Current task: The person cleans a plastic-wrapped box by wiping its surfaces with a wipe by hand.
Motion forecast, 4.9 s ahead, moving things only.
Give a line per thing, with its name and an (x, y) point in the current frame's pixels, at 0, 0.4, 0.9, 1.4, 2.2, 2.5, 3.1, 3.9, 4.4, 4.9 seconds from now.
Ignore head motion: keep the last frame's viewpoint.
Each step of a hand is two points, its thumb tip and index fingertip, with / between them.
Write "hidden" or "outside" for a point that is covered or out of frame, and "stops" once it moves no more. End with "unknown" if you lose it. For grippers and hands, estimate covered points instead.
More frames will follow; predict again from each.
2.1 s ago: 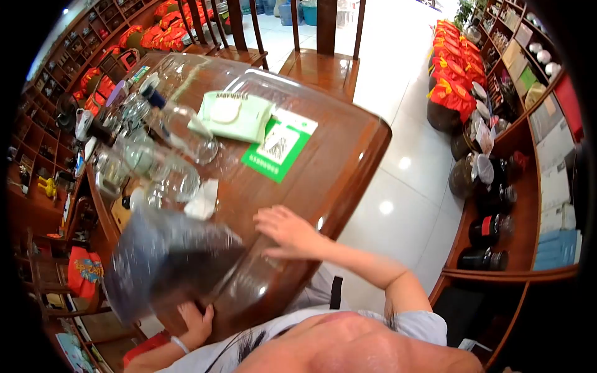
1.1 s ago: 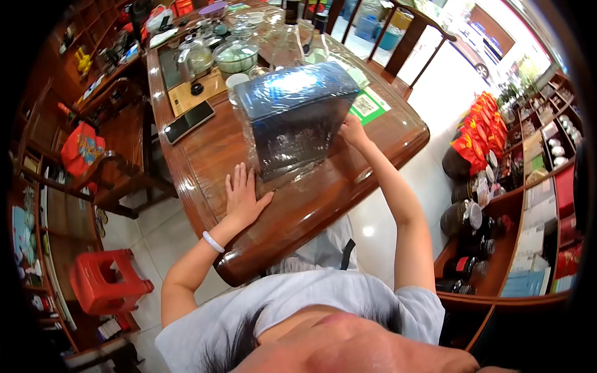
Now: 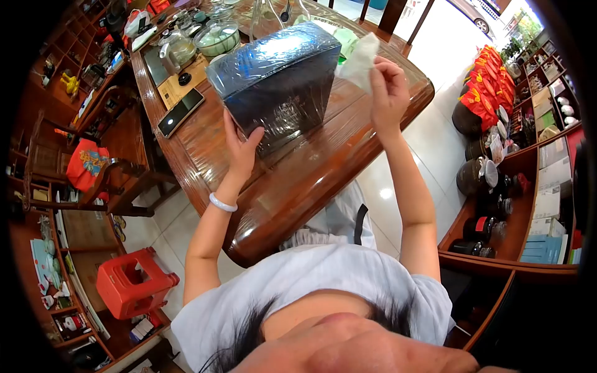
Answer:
white wet wipe: (359, 62) (294, 116) (313, 80) (270, 114) (243, 106) (274, 67) (232, 100) (279, 103) (322, 86) (326, 56)
right hand: (371, 70)/(373, 66) (284, 128)/(285, 118) (311, 82)/(325, 79) (273, 132)/(272, 125) (245, 129)/(243, 124) (284, 79)/(289, 74) (249, 112)/(247, 107) (286, 112)/(286, 107) (317, 97)/(322, 92) (324, 68)/(330, 64)

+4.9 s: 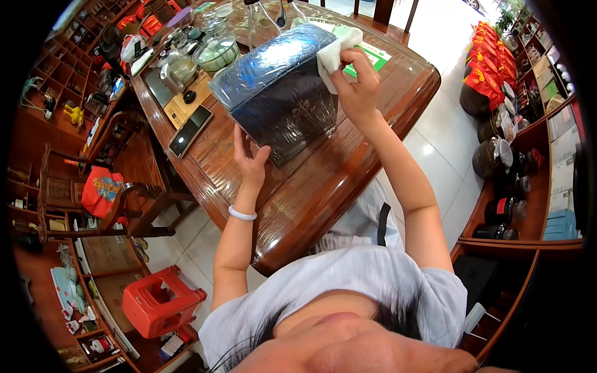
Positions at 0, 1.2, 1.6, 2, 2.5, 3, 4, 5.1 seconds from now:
white wet wipe: (333, 57) (338, 114) (340, 109) (336, 134) (338, 140) (329, 145) (321, 107) (291, 152)
left hand: (268, 145)/(241, 120) (268, 146)/(241, 120) (269, 144)/(246, 123) (269, 144)/(248, 124) (267, 142)/(250, 126) (271, 144)/(254, 128) (280, 150)/(257, 126) (281, 150)/(257, 126)
right hand: (331, 70)/(337, 65) (334, 123)/(337, 115) (339, 115)/(345, 109) (341, 132)/(344, 125) (342, 138)/(353, 117) (333, 141)/(335, 134) (325, 109)/(328, 102) (299, 158)/(297, 151)

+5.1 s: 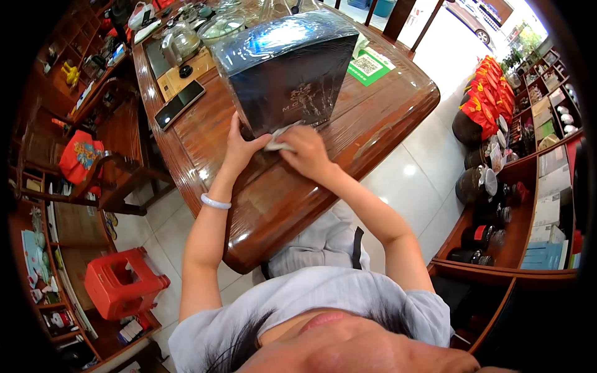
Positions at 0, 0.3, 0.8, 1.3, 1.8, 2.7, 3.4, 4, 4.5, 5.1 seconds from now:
white wet wipe: (281, 138) (312, 122) (273, 149) (325, 120) (293, 136) (323, 75) (340, 59) (252, 89) (281, 74) (336, 57)
right hand: (288, 146)/(287, 138) (317, 127)/(320, 121) (280, 156)/(279, 150) (325, 127)/(328, 122) (298, 136)/(301, 130) (324, 80)/(332, 72) (341, 59)/(347, 52) (271, 90)/(274, 77) (287, 80)/(295, 69) (335, 62)/(342, 56)

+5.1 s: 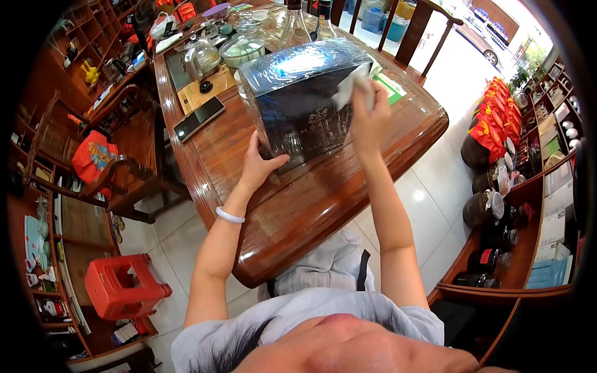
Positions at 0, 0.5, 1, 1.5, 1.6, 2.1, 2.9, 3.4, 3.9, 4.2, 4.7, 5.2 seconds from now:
white wet wipe: (353, 85) (305, 153) (304, 153) (318, 144) (328, 132) (344, 118) (349, 137) (336, 145) (335, 146) (337, 147) (349, 143) (342, 144)
right hand: (351, 90)/(357, 84) (310, 153)/(315, 148) (309, 154)/(315, 149) (321, 143)/(326, 139) (331, 131)/(337, 128) (349, 117)/(355, 114) (351, 136)/(353, 137) (338, 144)/(343, 140) (339, 144)/(343, 143) (339, 144)/(345, 142) (353, 140)/(353, 138) (346, 142)/(348, 139)

